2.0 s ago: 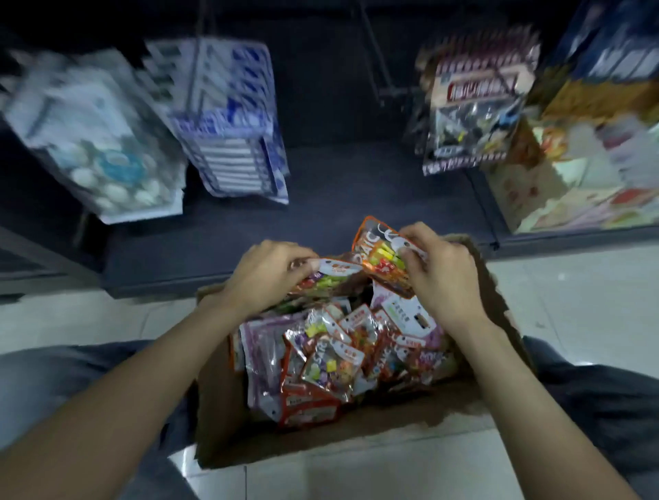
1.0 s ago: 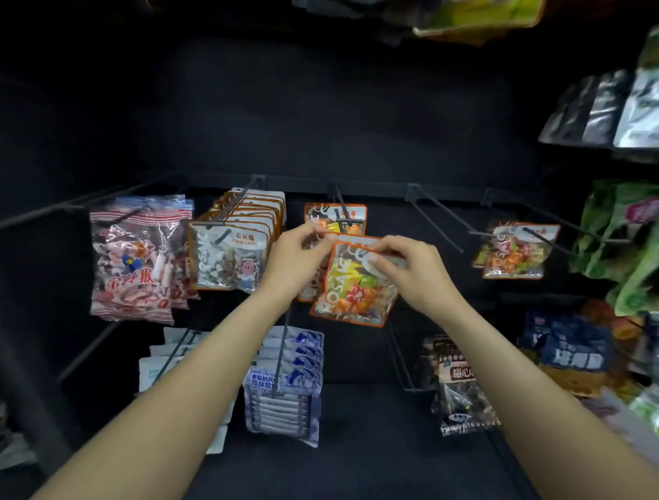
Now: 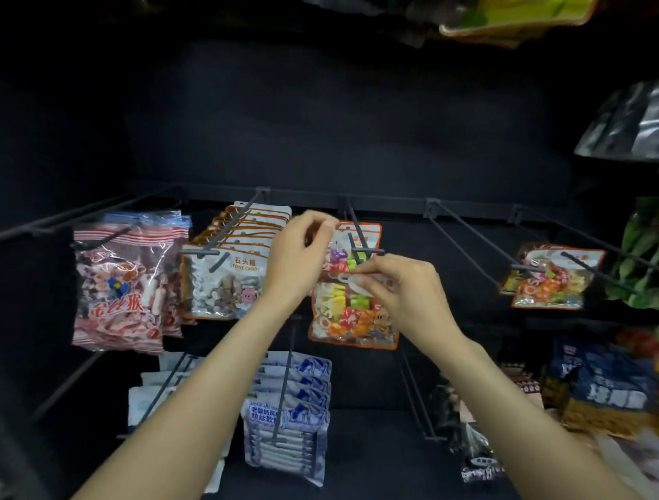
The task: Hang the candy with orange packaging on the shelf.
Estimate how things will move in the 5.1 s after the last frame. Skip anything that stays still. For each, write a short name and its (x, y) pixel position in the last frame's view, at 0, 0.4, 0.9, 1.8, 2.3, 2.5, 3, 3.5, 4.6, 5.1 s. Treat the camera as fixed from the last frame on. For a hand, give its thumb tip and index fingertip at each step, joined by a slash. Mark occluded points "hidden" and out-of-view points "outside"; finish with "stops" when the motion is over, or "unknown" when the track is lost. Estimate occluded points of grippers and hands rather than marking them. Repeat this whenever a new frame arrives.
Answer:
orange candy packet: (350, 247) (348, 234) hidden hidden hidden hidden hidden hidden hidden hidden
orange candy packet: (353, 311) (355, 299) (349, 271) (339, 243) (339, 243) (339, 243) (339, 243) (339, 243) (339, 243) hidden
orange candy packet: outside outside outside outside outside outside outside outside (331, 292) (353, 245)
orange candy packet: hidden hidden hidden outside outside outside outside outside (387, 320) (382, 306)
left hand: (329, 219)/(339, 225) (349, 252)/(351, 256) (329, 239)/(328, 244) outside outside outside outside outside (347, 256)/(341, 255) (338, 228)/(332, 219)
right hand: (353, 276)/(352, 272) (361, 260)/(371, 254) (355, 286)/(361, 249) outside outside outside outside outside (387, 268)/(391, 271) (383, 258)/(383, 260)

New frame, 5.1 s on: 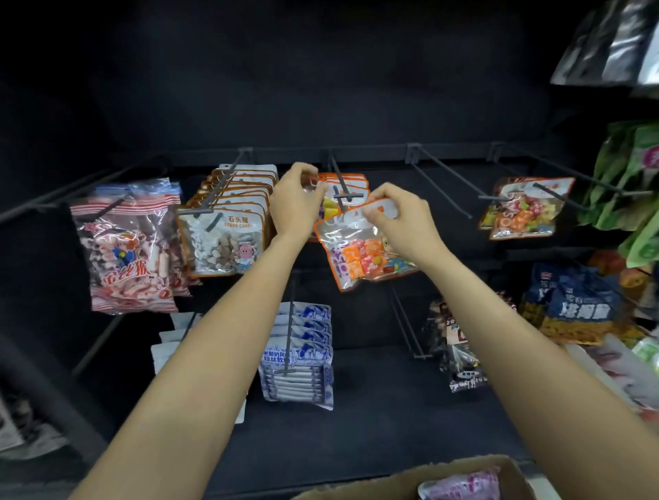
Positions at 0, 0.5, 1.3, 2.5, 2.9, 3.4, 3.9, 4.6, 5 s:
orange candy packet: (366, 245) (352, 243) (349, 247) (338, 201) stops
left hand: (323, 181)/(315, 173) (338, 209)/(336, 204) (330, 204)/(334, 200) (331, 249)/(320, 211) (352, 476)/(360, 466) outside outside outside outside/(373, 498)
right hand: (365, 204)/(366, 206) (358, 204)/(361, 203) (353, 212)/(358, 204) (362, 271)/(359, 235) (403, 496)/(397, 489) outside outside outside outside

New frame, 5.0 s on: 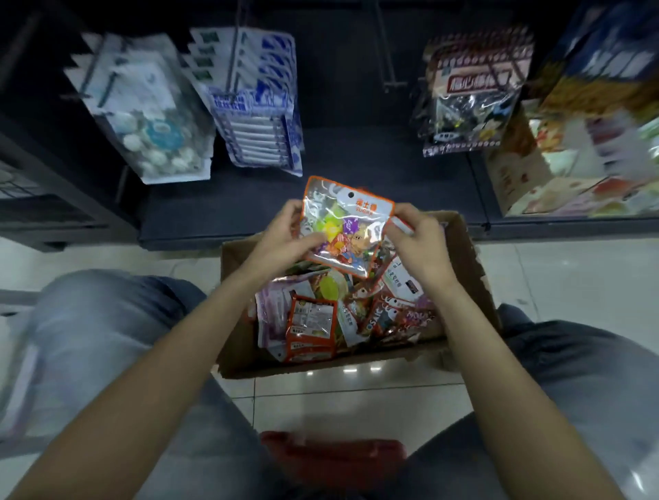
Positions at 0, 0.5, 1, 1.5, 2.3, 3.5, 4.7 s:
orange candy packet: (345, 226) outside outside outside outside hidden hidden
orange candy packet: (385, 250) outside outside outside outside outside hidden
left hand: (328, 234)/(317, 212) outside outside outside outside outside (231, 272)/(224, 248)
right hand: (384, 224)/(376, 216) outside outside outside outside outside (306, 320)/(293, 295)

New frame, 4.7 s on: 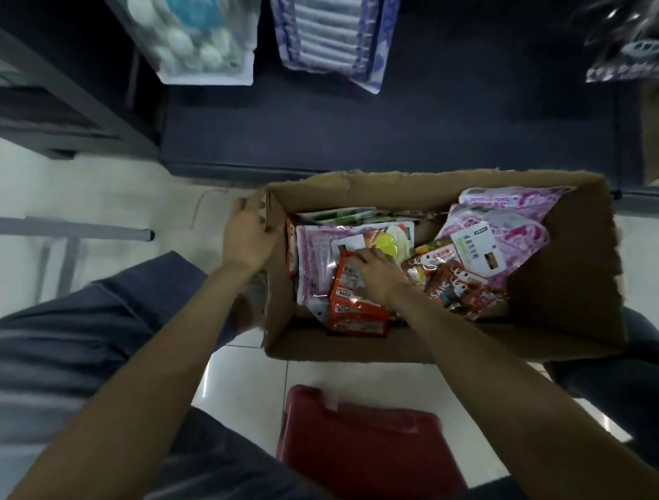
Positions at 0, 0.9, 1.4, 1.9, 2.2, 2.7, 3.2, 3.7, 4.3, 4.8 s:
orange candy packet: (357, 289) (374, 299) (370, 299) (366, 299) (403, 261) (533, 219) outside hidden hidden hidden
left hand: (277, 225)/(269, 191) (272, 227)/(267, 191) (273, 223)/(268, 189) (270, 224)/(264, 190) (355, 249)/(339, 204) (468, 230)/(476, 218) (550, 224)/(549, 211) outside unknown
right hand: (359, 287)/(345, 254) (362, 291)/(340, 285) unknown

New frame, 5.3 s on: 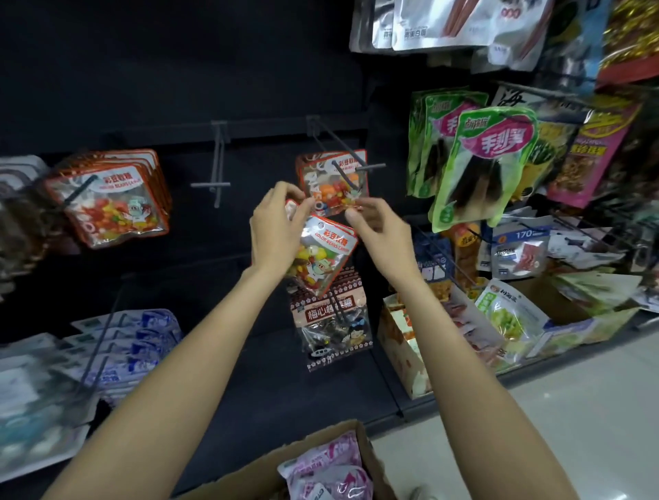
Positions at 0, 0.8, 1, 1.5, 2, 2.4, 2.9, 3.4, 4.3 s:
orange candy packet: (320, 255) (382, 258) (373, 249) (366, 250) (381, 232) (360, 221) (336, 182) (330, 175) (330, 175)
orange candy packet: hidden (360, 215) (352, 207) (349, 209) (333, 181) (335, 165) hidden hidden hidden
left hand: (312, 199)/(302, 199) (345, 197)/(346, 189) (340, 184)/(344, 176) (343, 191)/(349, 176) (322, 160)/(323, 149) (343, 196)/(343, 185) (325, 192)/(321, 157) (302, 278)/(300, 242) outside
right hand: (348, 212)/(357, 202) (399, 226)/(406, 185) (391, 216)/(381, 180) (382, 220)/(375, 183) (391, 204)/(396, 188) (373, 189)/(364, 179) (330, 203)/(334, 168) (334, 287)/(329, 265) outside

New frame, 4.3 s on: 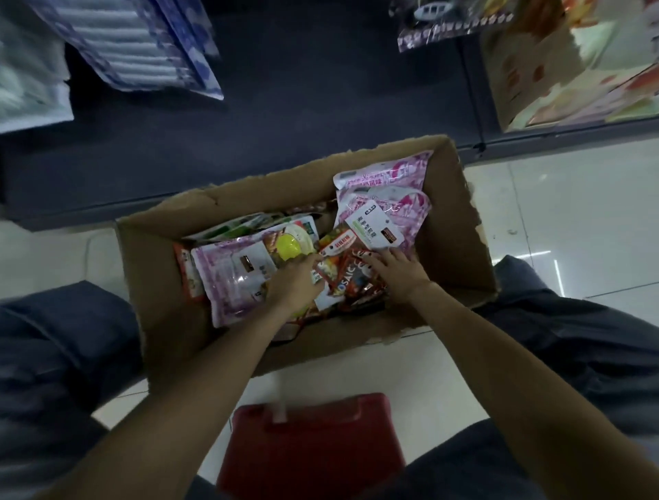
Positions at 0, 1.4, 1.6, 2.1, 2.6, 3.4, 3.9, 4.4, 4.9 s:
orange candy packet: (334, 254) (302, 209) (330, 184) hidden hidden hidden hidden hidden hidden
orange candy packet: (355, 274) (344, 253) (354, 230) hidden hidden hidden hidden hidden hidden
left hand: (323, 278)/(320, 254) (290, 198)/(287, 193) (311, 166)/(311, 160) unknown
right hand: (384, 298)/(365, 252) (363, 233)/(364, 230) (370, 206)/(368, 199) unknown

